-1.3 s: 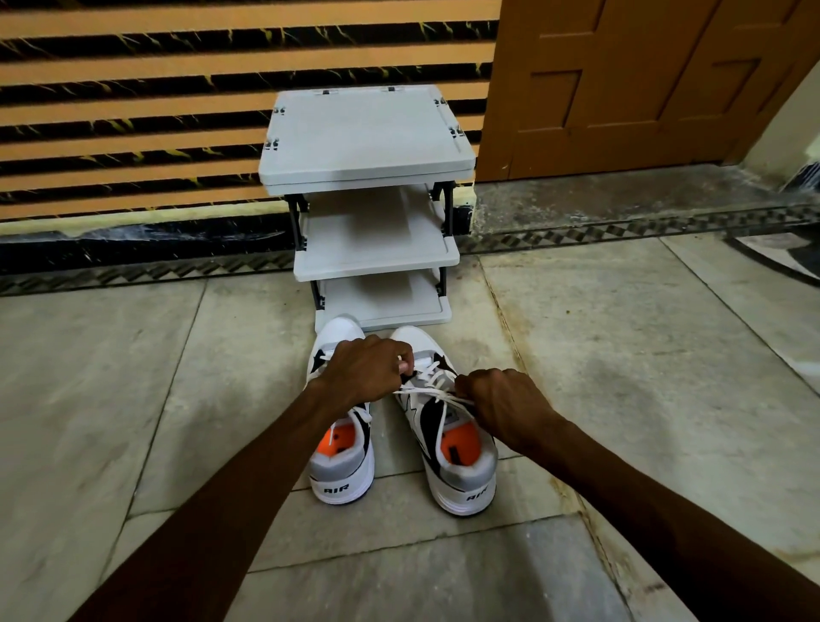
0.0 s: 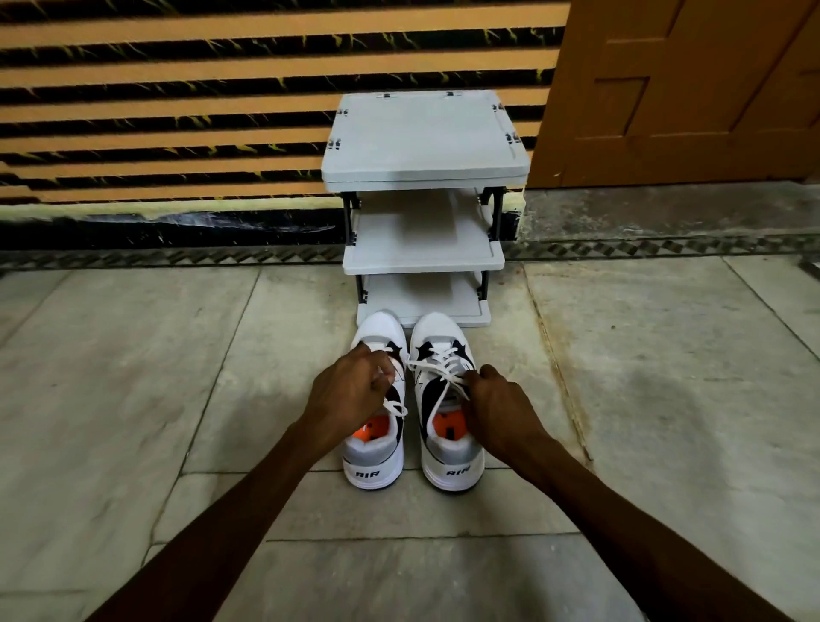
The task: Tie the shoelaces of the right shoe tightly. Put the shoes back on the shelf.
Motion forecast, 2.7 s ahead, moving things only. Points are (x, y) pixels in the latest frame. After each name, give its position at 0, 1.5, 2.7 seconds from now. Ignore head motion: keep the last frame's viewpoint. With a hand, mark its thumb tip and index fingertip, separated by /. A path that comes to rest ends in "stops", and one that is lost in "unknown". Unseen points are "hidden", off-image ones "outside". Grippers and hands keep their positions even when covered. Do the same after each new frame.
white left sneaker: (375, 404) (297, 111) (386, 90)
white right sneaker: (445, 403) (493, 72) (460, 87)
left hand: (385, 375)/(393, 375) (341, 58)/(338, 2) (403, 100)/(402, 49)
right hand: (471, 400)/(465, 381) (404, 55)/outside (451, 104)/(449, 51)

